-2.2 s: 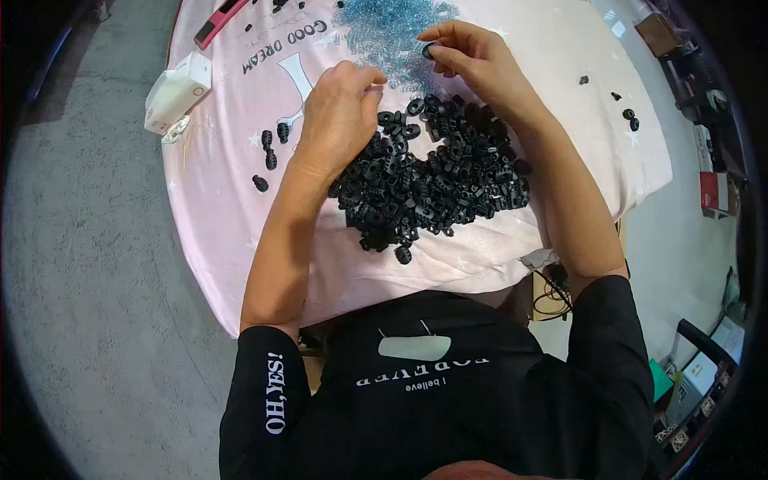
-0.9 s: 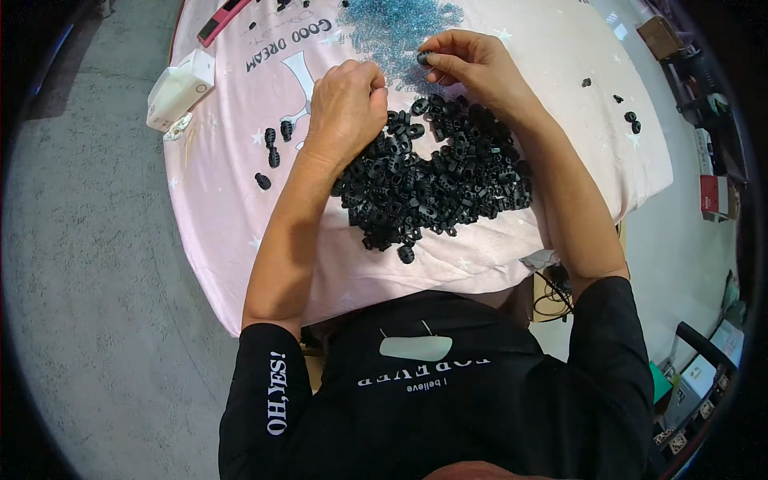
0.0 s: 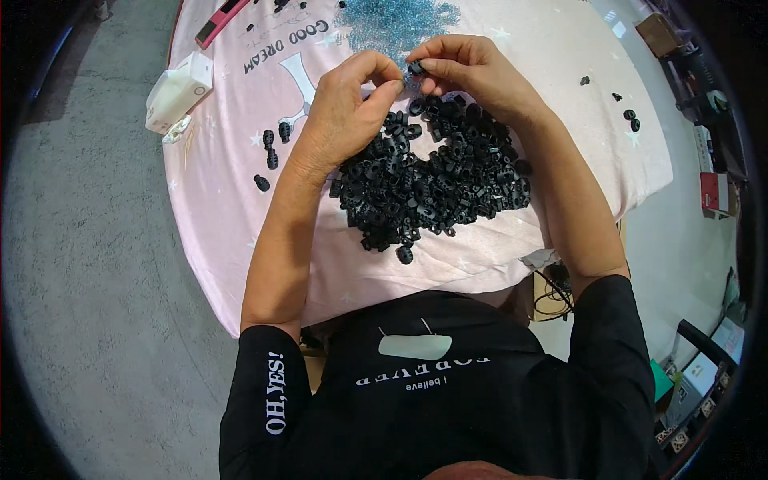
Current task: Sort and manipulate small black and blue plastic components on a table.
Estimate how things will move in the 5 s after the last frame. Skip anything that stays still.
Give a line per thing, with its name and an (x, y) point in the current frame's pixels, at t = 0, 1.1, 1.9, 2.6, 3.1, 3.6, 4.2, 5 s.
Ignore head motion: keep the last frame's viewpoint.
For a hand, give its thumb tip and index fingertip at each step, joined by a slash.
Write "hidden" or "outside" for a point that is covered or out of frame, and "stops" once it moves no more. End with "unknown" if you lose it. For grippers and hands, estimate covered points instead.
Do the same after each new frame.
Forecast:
black oval plastic cord-lock housing: (416, 67) (417, 65) (407, 79) (407, 75) (402, 77) (411, 78) (416, 65) (416, 61)
left hand: (395, 85)/(393, 80) (392, 83)/(390, 80) (396, 87)/(397, 84) (392, 79)/(388, 76) (392, 79)/(390, 76) (399, 84)/(395, 80) (373, 92)/(376, 90) (366, 97)/(361, 91)
right hand: (423, 63)/(408, 61) (418, 77)/(410, 60) (412, 87)/(401, 74) (414, 83)/(401, 68) (412, 75)/(401, 70) (418, 68)/(414, 70) (423, 66)/(411, 61) (421, 61)/(411, 58)

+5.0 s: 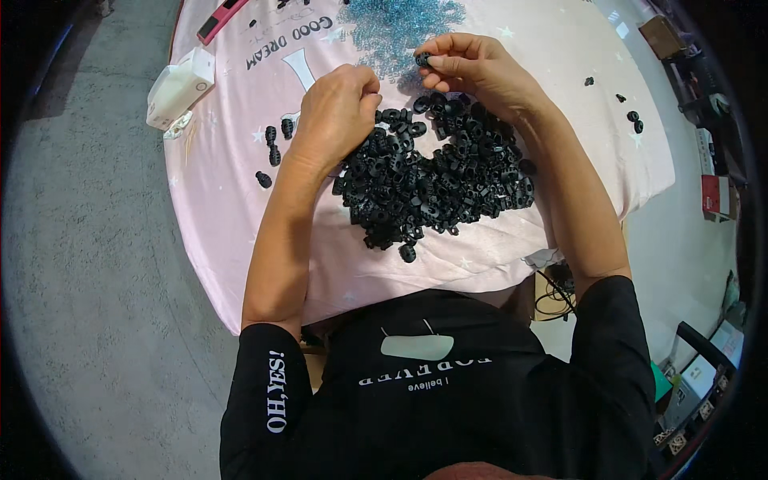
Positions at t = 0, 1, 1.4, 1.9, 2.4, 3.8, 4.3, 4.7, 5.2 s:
black oval plastic cord-lock housing: (424, 59) (416, 67) (415, 68) (413, 73) (409, 72) (410, 82) (279, 115) (302, 119) (302, 119)
left hand: (373, 94)/(368, 88) (395, 67)/(399, 62) (398, 74)/(399, 68) (401, 79)/(401, 77) (398, 77)/(400, 75) (421, 95)/(414, 76) (278, 119)/(281, 110) (401, 97)/(400, 88) (409, 103)/(403, 92)
right hand: (429, 59)/(418, 55) (424, 66)/(414, 62) (422, 69)/(412, 63) (421, 71)/(412, 71) (415, 71)/(406, 67) (417, 83)/(398, 63) (428, 77)/(425, 74) (431, 74)/(428, 70) (437, 75)/(432, 71)

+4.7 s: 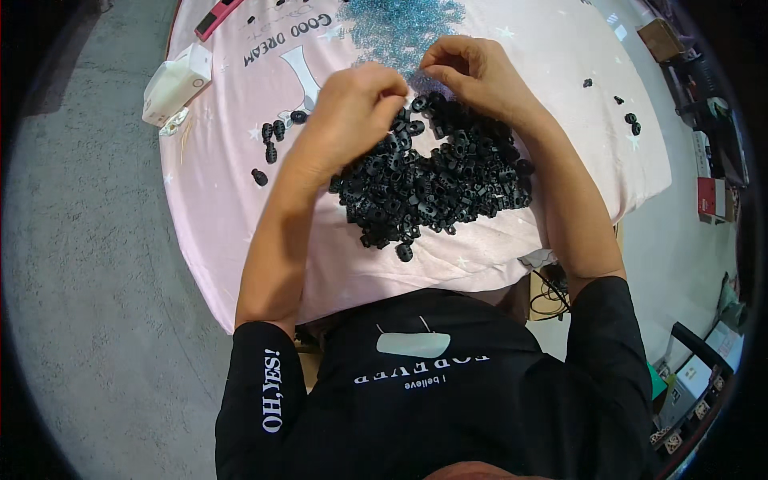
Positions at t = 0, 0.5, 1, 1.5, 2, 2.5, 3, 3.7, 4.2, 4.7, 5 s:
black oval plastic cord-lock housing: (419, 103) (412, 98) (409, 74) (434, 43) (433, 48) (425, 57) (418, 67) (415, 73) (421, 68) stops
left hand: (399, 96)/(399, 87) (408, 102)/(402, 91) (401, 80)/(399, 70) (420, 96)/(428, 88) (411, 92)/(413, 88) (395, 82)/(392, 78) (401, 76)/(396, 71) (403, 79)/(398, 73) (401, 74)/(398, 81) (388, 119)/(393, 113) (392, 118)/(393, 115)
right hand: (430, 73)/(427, 69) (436, 74)/(431, 70) (418, 82)/(411, 72) (439, 42)/(435, 40) (438, 47)/(427, 40) (431, 56)/(423, 50) (426, 65)/(412, 60) (422, 71)/(407, 68) (426, 65)/(411, 65) stops

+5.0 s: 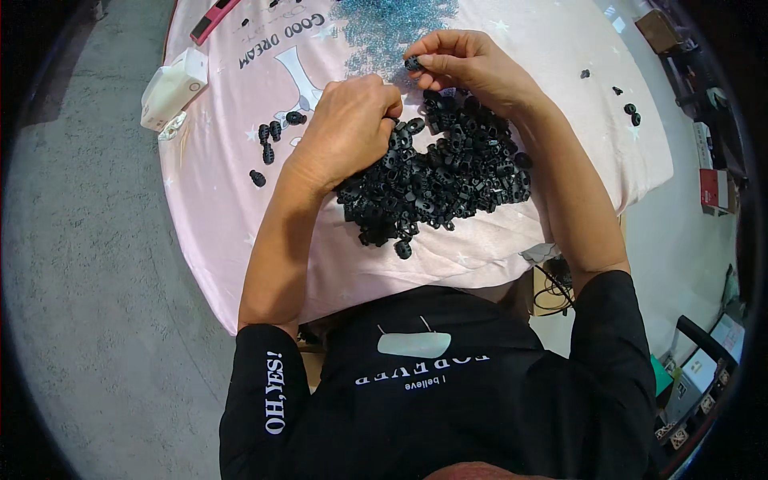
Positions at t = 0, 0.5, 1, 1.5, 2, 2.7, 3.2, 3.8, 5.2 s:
black oval plastic cord-lock housing: (414, 62) (410, 66) (407, 69) (405, 64) (403, 66) (402, 63) (401, 67) (407, 63) (294, 95)
left hand: (386, 115)/(388, 112) (394, 85)/(393, 76) (394, 76)/(395, 69) (391, 69)/(393, 64) (391, 74)/(395, 66) (387, 70)/(390, 65) (391, 72)/(394, 70) (400, 69)/(399, 66) (297, 100)/(294, 91)

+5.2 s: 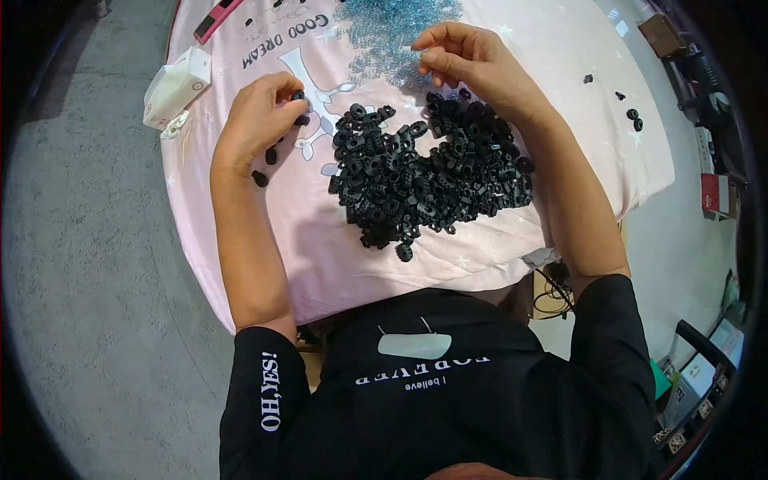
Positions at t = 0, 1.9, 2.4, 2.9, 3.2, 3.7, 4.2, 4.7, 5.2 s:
black oval plastic cord-lock housing: (296, 96) (284, 121) stops
black oval plastic cord-lock housing: hidden (401, 71) (427, 41) (427, 40) (425, 41) (428, 41) (420, 48) (416, 55) (413, 63)
small blue metal spring: hidden hidden hidden hidden hidden hidden hidden (384, 78) (402, 76)
left hand: (300, 101)/(297, 92) (398, 84)/(395, 71) (373, 78)/(377, 72) (374, 90)/(381, 80) (381, 90)/(381, 84) (363, 84)/(364, 81) (367, 88)/(367, 86) (372, 77)/(378, 74) (393, 76)/(395, 67)
right hand: (421, 56)/(413, 51) (410, 77)/(401, 64) (433, 36)/(419, 33) (431, 44)/(419, 33) (427, 46)/(417, 35) (430, 45)/(418, 36) (425, 49)/(417, 48) (417, 59)/(409, 56) (409, 72)/(407, 61)

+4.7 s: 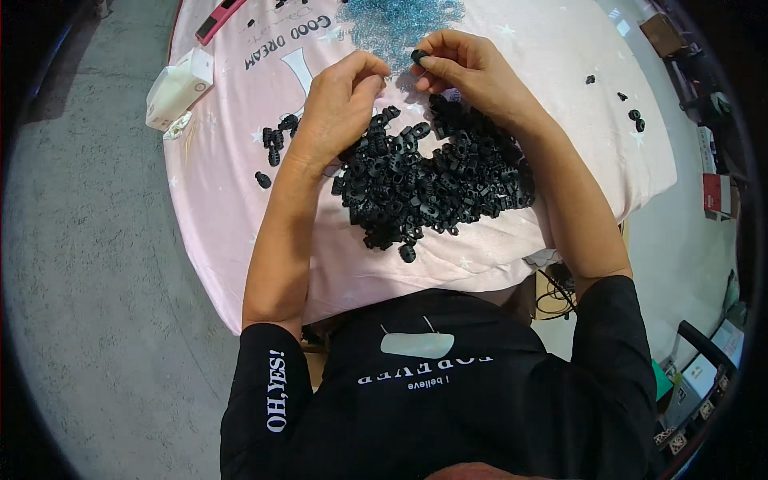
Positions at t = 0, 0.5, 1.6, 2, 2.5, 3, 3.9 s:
small blue metal spring: (388, 79) (406, 77) (409, 79) (404, 75) (403, 77) (406, 77) (390, 71)
left hand: (376, 78)/(383, 75) (397, 77)/(399, 68) (400, 84)/(400, 80) (397, 80)/(401, 72) (394, 77)/(395, 72) (401, 82)/(402, 81) (385, 68)/(387, 65)
right hand: (421, 60)/(413, 57) (414, 73)/(411, 62) stops

